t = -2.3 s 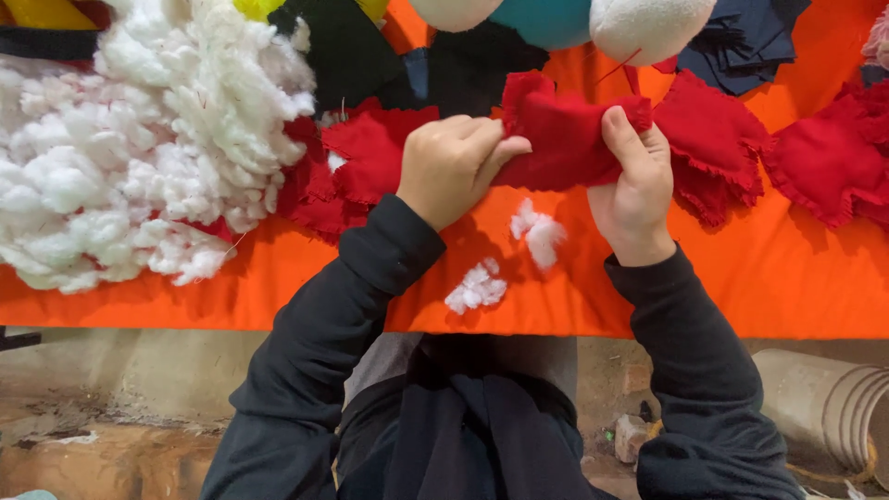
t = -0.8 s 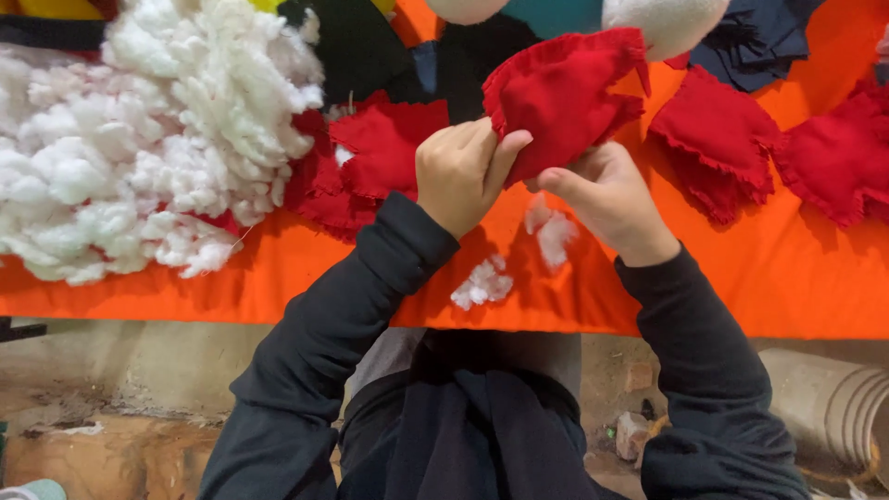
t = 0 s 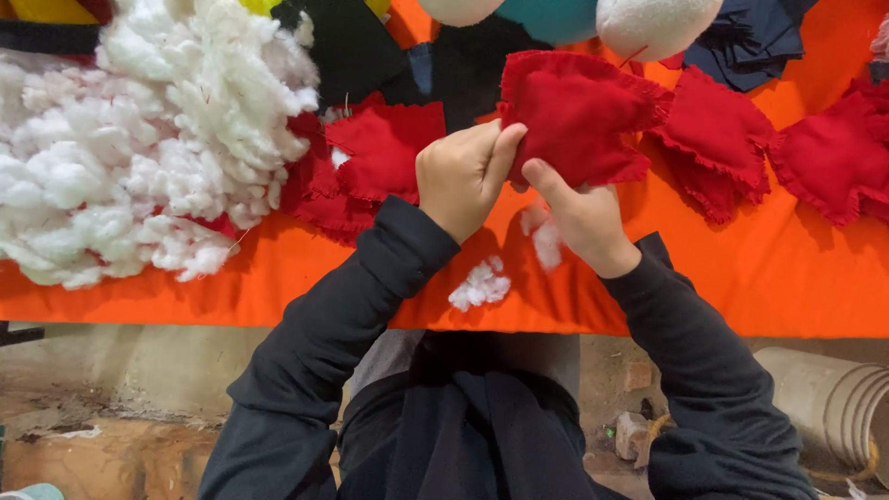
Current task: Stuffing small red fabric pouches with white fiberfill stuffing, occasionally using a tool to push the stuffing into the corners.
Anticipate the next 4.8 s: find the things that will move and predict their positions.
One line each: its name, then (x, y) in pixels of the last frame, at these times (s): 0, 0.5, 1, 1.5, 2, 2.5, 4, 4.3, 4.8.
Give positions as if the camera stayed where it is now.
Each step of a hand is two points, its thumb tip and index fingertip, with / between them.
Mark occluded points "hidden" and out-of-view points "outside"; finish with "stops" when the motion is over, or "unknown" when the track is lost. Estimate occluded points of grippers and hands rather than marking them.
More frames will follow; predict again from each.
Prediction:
stuffed red fabric pouch: (576, 117) (588, 136) (577, 126) (562, 123) (558, 121) (558, 127) (545, 174) (545, 179) (549, 186)
left hand: (526, 131)/(500, 172) (520, 147)/(503, 184) (519, 132)/(516, 172) (505, 132)/(506, 171) (501, 128)/(489, 171) (500, 134)/(491, 176) (531, 155)/(502, 184) (534, 158)/(510, 185) (535, 150)/(519, 178)
right hand: (526, 160)/(529, 141) (531, 173)/(525, 187) (533, 155)/(525, 161) (571, 152)/(548, 171) (577, 144)/(577, 184) (588, 159)/(582, 196) (533, 167)/(551, 182) (518, 191)/(540, 186) (541, 162)/(540, 174)

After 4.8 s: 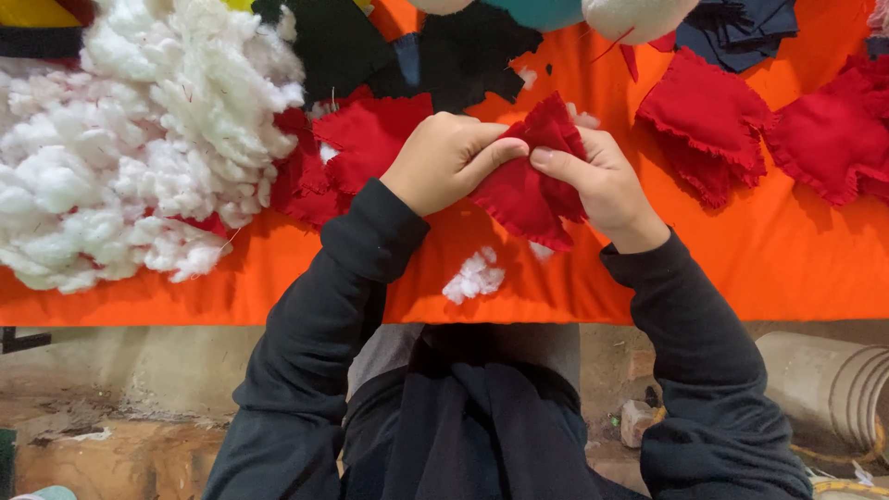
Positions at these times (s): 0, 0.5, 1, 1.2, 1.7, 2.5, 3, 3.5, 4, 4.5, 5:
stuffed red fabric pouch: (536, 174) (527, 185) (532, 193) (520, 180) (528, 81) (545, 115) (544, 128) (548, 145) (529, 165) (528, 109) (546, 125)
left hand: (520, 138)/(506, 168) (528, 157)/(520, 178) (526, 154)/(510, 184) (518, 136)/(496, 170) (506, 124)/(480, 144) (476, 115)/(494, 137) (499, 119)/(493, 113) (509, 130)/(509, 118) (520, 138)/(498, 144) (479, 100)/(466, 119) (499, 128)/(498, 113)
right hand: (527, 150)/(527, 162) (531, 138)/(535, 155) (541, 136)/(547, 167) (532, 136)/(527, 135) (533, 144)/(529, 120) (534, 133)/(538, 119) (569, 112)/(552, 124) (583, 118)/(570, 141) (526, 177)/(523, 145) (570, 137)/(543, 84) (522, 144)/(527, 121)

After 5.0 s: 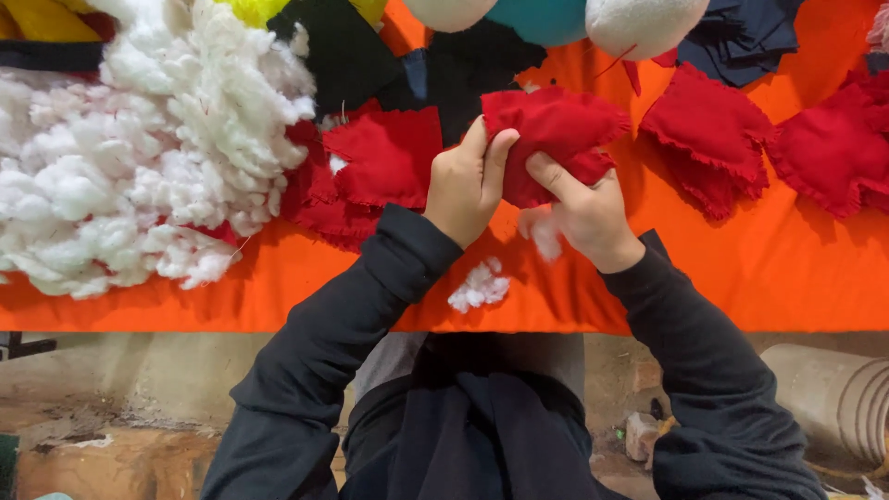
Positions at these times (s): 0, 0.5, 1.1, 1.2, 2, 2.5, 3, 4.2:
stuffed red fabric pouch: (553, 139) (557, 151) (544, 127) (542, 126) (599, 146) (705, 121) (709, 130) (714, 138)
thin black stick: hidden hidden hidden hidden (510, 150) (525, 158) (530, 158) (496, 144)
left hand: (507, 142)/(506, 127) (520, 143)/(513, 131) (495, 114)/(481, 130) (494, 112)/(474, 130) (508, 127)/(507, 123) (501, 113)/(498, 117) (504, 113)/(502, 116) (408, 134)/(396, 109)
right hand: (530, 157)/(534, 135) (542, 150)/(556, 132) (546, 149)/(549, 110) (546, 156)/(546, 120) (600, 151)/(591, 128) (660, 194)/(696, 120) (666, 95)/(725, 60) (529, 138)/(512, 131)

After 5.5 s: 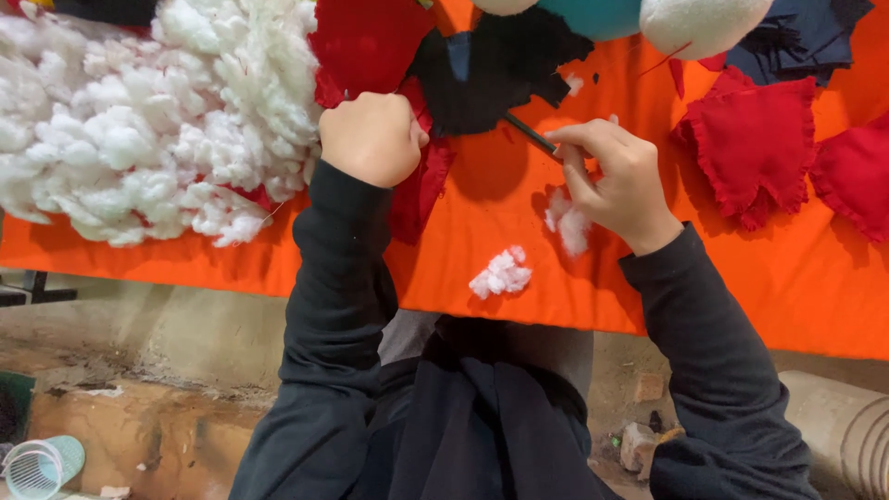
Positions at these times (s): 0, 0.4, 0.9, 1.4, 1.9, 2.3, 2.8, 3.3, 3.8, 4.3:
thin black stick: (533, 135) (530, 132) (528, 133) hidden hidden hidden (567, 159) hidden hidden hidden
flat red fabric pouch: hidden (419, 153) (421, 137) (528, 103) (592, 108) (626, 134) (576, 85) (568, 135) (526, 142) (552, 148)
flat red fabric pouch: hidden hidden hidden hidden (492, 164) (427, 110) (352, 91) stops
large white fiberfill clump: hidden hidden hidden hidden hidden hidden hidden (235, 42) (235, 24) (213, 24)
left hand: (408, 127)/(397, 142) (438, 150)/(414, 131) (417, 124)/(417, 125) (489, 78)/(473, 85) (514, 72)/(482, 115) (390, 46)/(417, 19) (571, 116)/(568, 107) (557, 126)/(567, 113) (299, 14)/outside outside
right hand: (568, 140)/(548, 139) (566, 146)/(546, 142) (562, 147)/(548, 143) (575, 142)/(563, 116) (645, 117)/(636, 104) (680, 131)/(674, 141) (577, 140)/(574, 134) (550, 162)/(561, 146) (527, 174)/(537, 136) (545, 155)/(543, 141)

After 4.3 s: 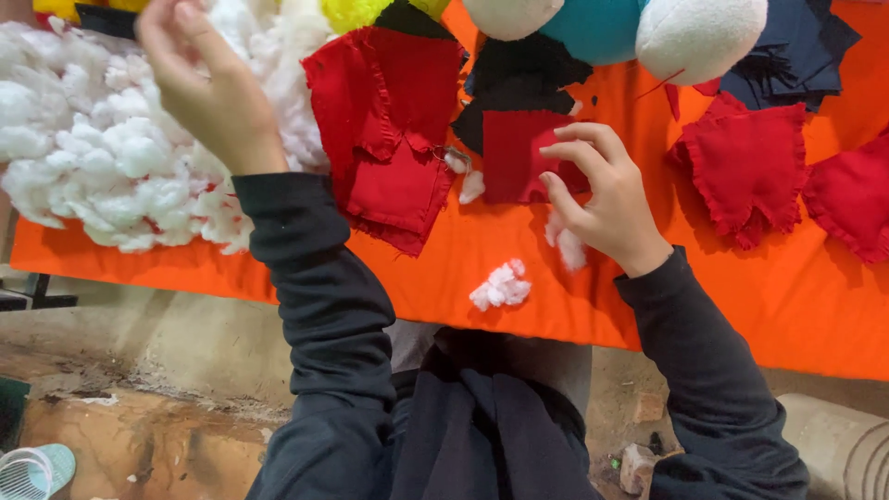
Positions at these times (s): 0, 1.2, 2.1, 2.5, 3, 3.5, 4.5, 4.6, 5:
large white fiberfill clump: (236, 42) (204, 26) (499, 113) (107, 34) (165, 95) hidden hidden hidden hidden
small white fiberfill tuft: hidden hidden (583, 180) (621, 126) (605, 135) (573, 111) (578, 121) (569, 125) (599, 94)
left hand: (182, 14)/outside (179, 19)/(114, 1) (478, 123)/(505, 89) outside/(24, 67) (583, 160)/(568, 90) (532, 105)/(525, 91) (574, 144)/(571, 128) (573, 141)/(565, 121) (524, 107)/(526, 96)
right hand: (547, 171)/(545, 157) (557, 170)/(547, 153) (553, 179)/(555, 161) (635, 138)/(650, 109) (613, 137)/(639, 124) (648, 122)/(660, 125) (588, 158)/(580, 152) (589, 161)/(576, 160) (648, 139)/(655, 134)

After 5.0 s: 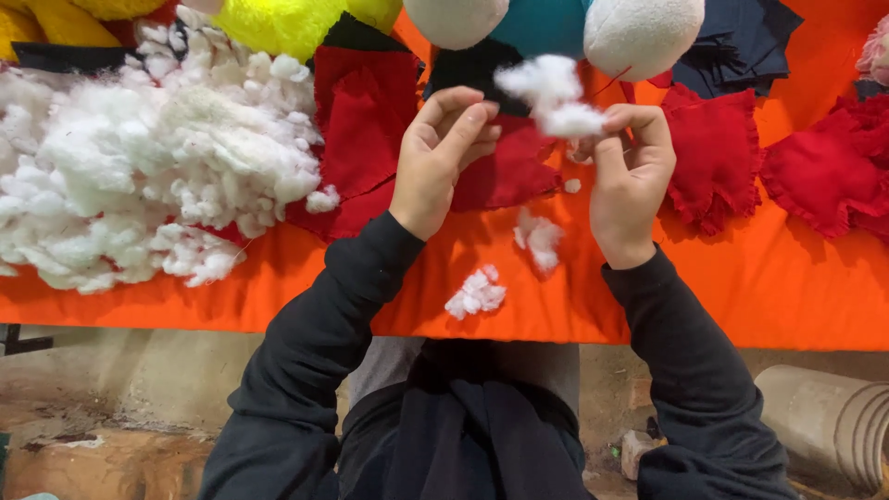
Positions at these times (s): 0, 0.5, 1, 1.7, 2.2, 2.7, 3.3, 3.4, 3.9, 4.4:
small white fiberfill tuft: (550, 94) (545, 140) (592, 123) (531, 145) (522, 139) (536, 140) (541, 137) (532, 129) (552, 142) (557, 149)
left hand: (477, 114)/(479, 102) (524, 155)/(525, 125) (482, 125)/(478, 93) (535, 158)/(530, 146) (526, 159)/(527, 137) (541, 158)/(534, 114) (521, 146)/(524, 129) (515, 143)/(515, 117) (522, 149)/(527, 135) (530, 150)/(535, 137)
right hand: (602, 135)/(607, 131) (602, 126)/(605, 116) (603, 117)/(611, 100) (564, 133)/(566, 127) (530, 162)/(543, 131) (549, 138)/(556, 126) (588, 121)/(599, 115) (577, 123)/(588, 118) (590, 122)/(600, 115) (559, 139)/(563, 129)

